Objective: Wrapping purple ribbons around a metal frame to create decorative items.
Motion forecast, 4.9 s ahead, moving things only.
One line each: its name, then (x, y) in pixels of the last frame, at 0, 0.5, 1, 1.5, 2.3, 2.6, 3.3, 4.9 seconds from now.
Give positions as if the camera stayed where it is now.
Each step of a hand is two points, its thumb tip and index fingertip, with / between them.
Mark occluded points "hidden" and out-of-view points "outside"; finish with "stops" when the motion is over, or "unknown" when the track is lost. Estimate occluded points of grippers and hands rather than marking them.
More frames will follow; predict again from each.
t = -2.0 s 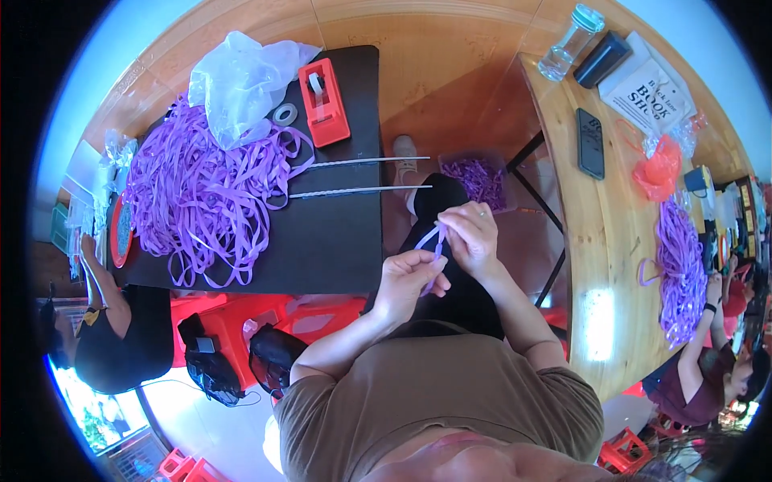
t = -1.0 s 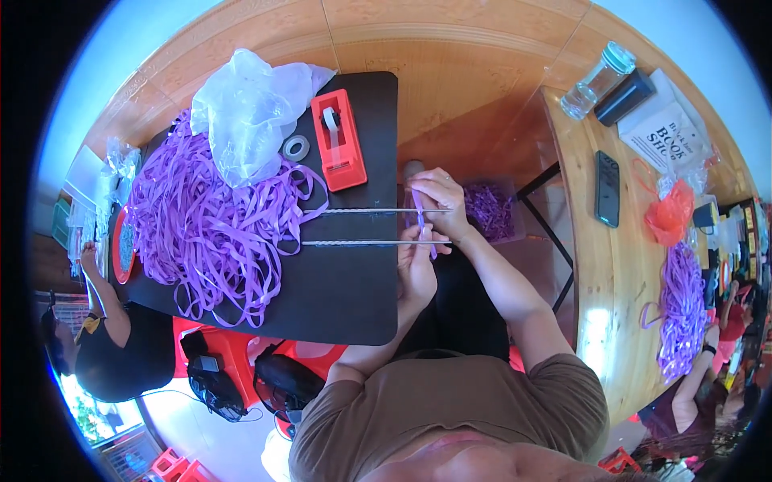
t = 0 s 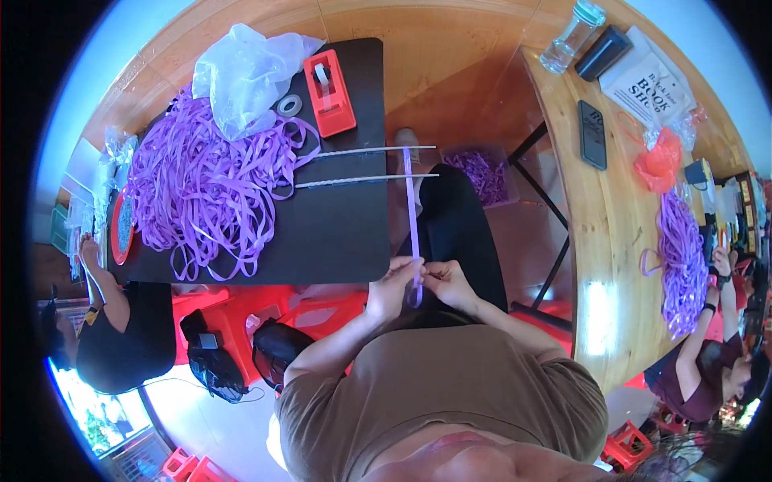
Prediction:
purple ribbon: (413, 223) (410, 225) (411, 220) (413, 220) (411, 220) (413, 219) (413, 212) (403, 135)
left hand: (415, 263)/(419, 261) (410, 260)/(412, 259) (419, 295)/(421, 289) (416, 244)/(413, 238) (416, 249)/(415, 244) (417, 250)/(417, 248) (417, 254)/(421, 250) (418, 200)/(418, 187)
right hand: (419, 278)/(415, 280) (420, 300)/(418, 301) (420, 301)/(418, 303) (421, 302)/(417, 303) (421, 309)/(418, 310) (421, 308)/(417, 308) (421, 220)/(410, 204) (402, 120)/(399, 128)

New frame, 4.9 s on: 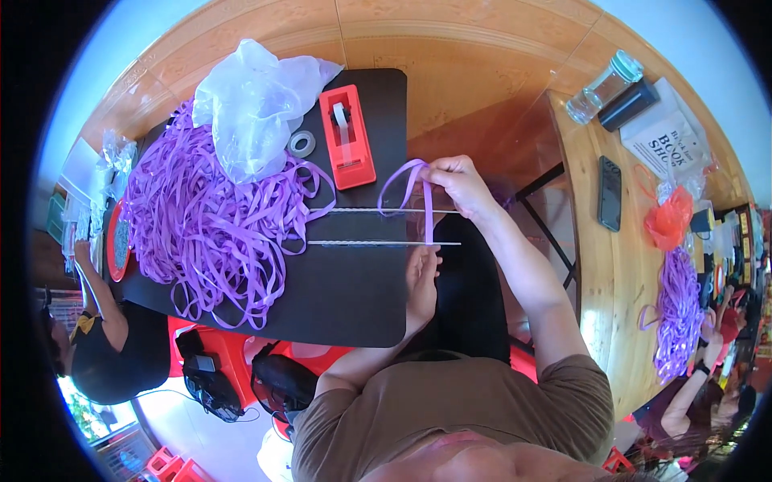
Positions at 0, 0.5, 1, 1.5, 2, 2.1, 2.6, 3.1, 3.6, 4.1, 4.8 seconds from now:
purple ribbon: (422, 187) (425, 222) (427, 218) (429, 243) (427, 250) (428, 249) (430, 260) (431, 205) (429, 227) stops
left hand: (432, 255)/(432, 240) (428, 232)/(415, 210) (425, 240)/(431, 236) (431, 271)/(440, 268) (423, 308)/(433, 309) (423, 309)/(434, 312) (431, 317)/(439, 314) (441, 265)/(432, 244) (427, 225)/(426, 207) (427, 226)/(430, 218) (436, 247)/(433, 237)
right hand: (423, 171)/(419, 180) (421, 211)/(416, 215) (421, 251)/(417, 255) (458, 285)/(457, 280) (436, 298)/(428, 285) (435, 299)/(427, 287) (436, 285)/(433, 279) (427, 185)/(425, 192) (428, 210)/(421, 216) (432, 246)/(426, 235) (424, 247)/(419, 253)

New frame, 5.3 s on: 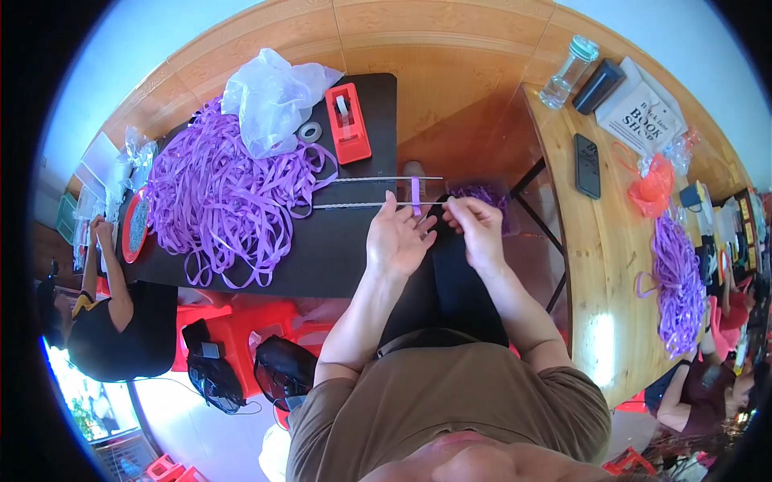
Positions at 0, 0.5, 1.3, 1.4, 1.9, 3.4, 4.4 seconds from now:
piece of clear tape: hidden hidden (352, 138) (357, 143) (387, 142) (418, 196) (421, 197)
right hand: (452, 204)/(444, 206) (359, 129)/(361, 134) (356, 148)/(357, 154) (360, 156)/(363, 158) (397, 153)/(400, 154) (420, 197)/(432, 194) (447, 163)/(407, 169)

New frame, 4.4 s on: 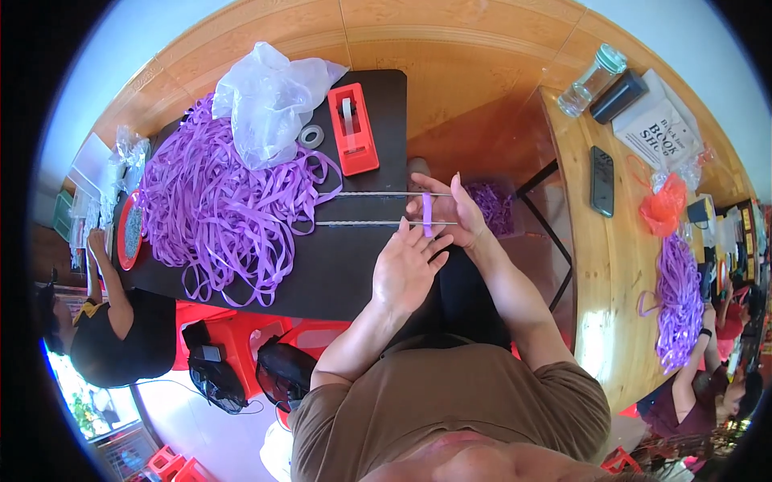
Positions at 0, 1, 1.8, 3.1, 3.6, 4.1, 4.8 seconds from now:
right hand: (459, 174)/(416, 178) (436, 208)/(432, 183) (430, 208)/(427, 187) (416, 205)/(419, 206) (430, 208)/(429, 207) (448, 207)/(439, 187) (441, 200)/(431, 190)

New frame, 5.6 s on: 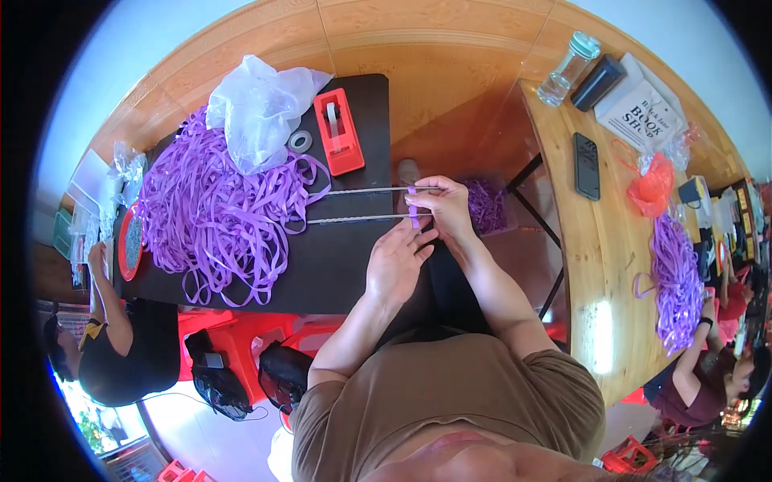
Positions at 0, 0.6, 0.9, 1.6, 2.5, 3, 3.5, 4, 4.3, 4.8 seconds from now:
purple ribbon: (413, 207) (509, 184) hidden hidden hidden hidden hidden hidden hidden hidden
purple ribbon: hidden hidden hidden (305, 234) (445, 234) (448, 267) (495, 233) (508, 231) (468, 260) (460, 256)
left hand: (400, 226)/(420, 217) (408, 234)/(422, 217) (424, 243)/(440, 227) (364, 359)/(392, 354) (249, 196)/(254, 187) (375, 274)/(379, 252) (469, 290)/(471, 257) (473, 281)/(482, 276) (463, 274)/(471, 267) (458, 264)/(467, 262)
right hand: (411, 196)/(415, 185) (509, 183)/(510, 177) (512, 173)/(519, 166) (331, 253)/(316, 247) (584, 264)/(586, 263) (481, 243)/(479, 231) (546, 215)/(551, 190) (538, 178)/(537, 163) (480, 262)/(466, 247) (472, 245)/(467, 235)

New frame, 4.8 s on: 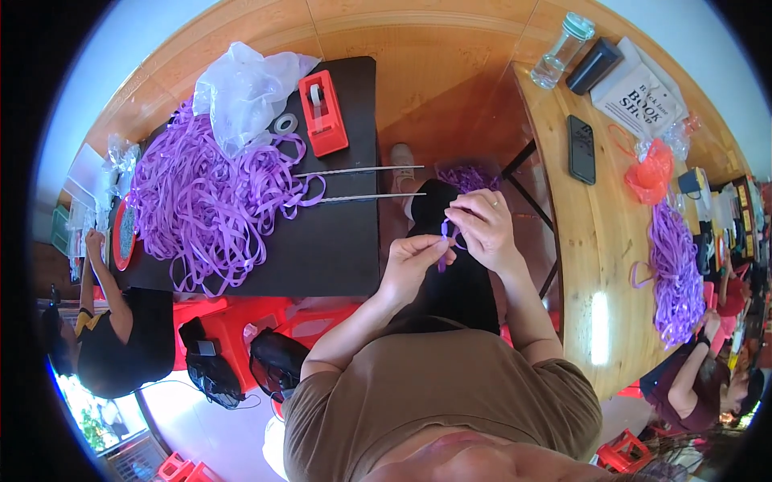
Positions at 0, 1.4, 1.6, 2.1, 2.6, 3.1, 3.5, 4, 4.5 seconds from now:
purple ribbon: (445, 237) (407, 199) (409, 210) (408, 232) (407, 231) (407, 239) stops
left hand: (443, 245)/(453, 243) (411, 217)/(418, 212) (414, 253)/(421, 247) (414, 281)/(422, 280) (408, 301)/(418, 291) (399, 291)/(404, 278) (410, 315)/(408, 308) (411, 308)/(411, 307) (412, 261)/(407, 254)
right hand: (458, 226)/(452, 214) (407, 193)/(405, 185) (406, 228)/(403, 230) (411, 275)/(411, 277) (408, 284)/(411, 284) (404, 314)/(408, 311) (407, 314)/(410, 312) stops

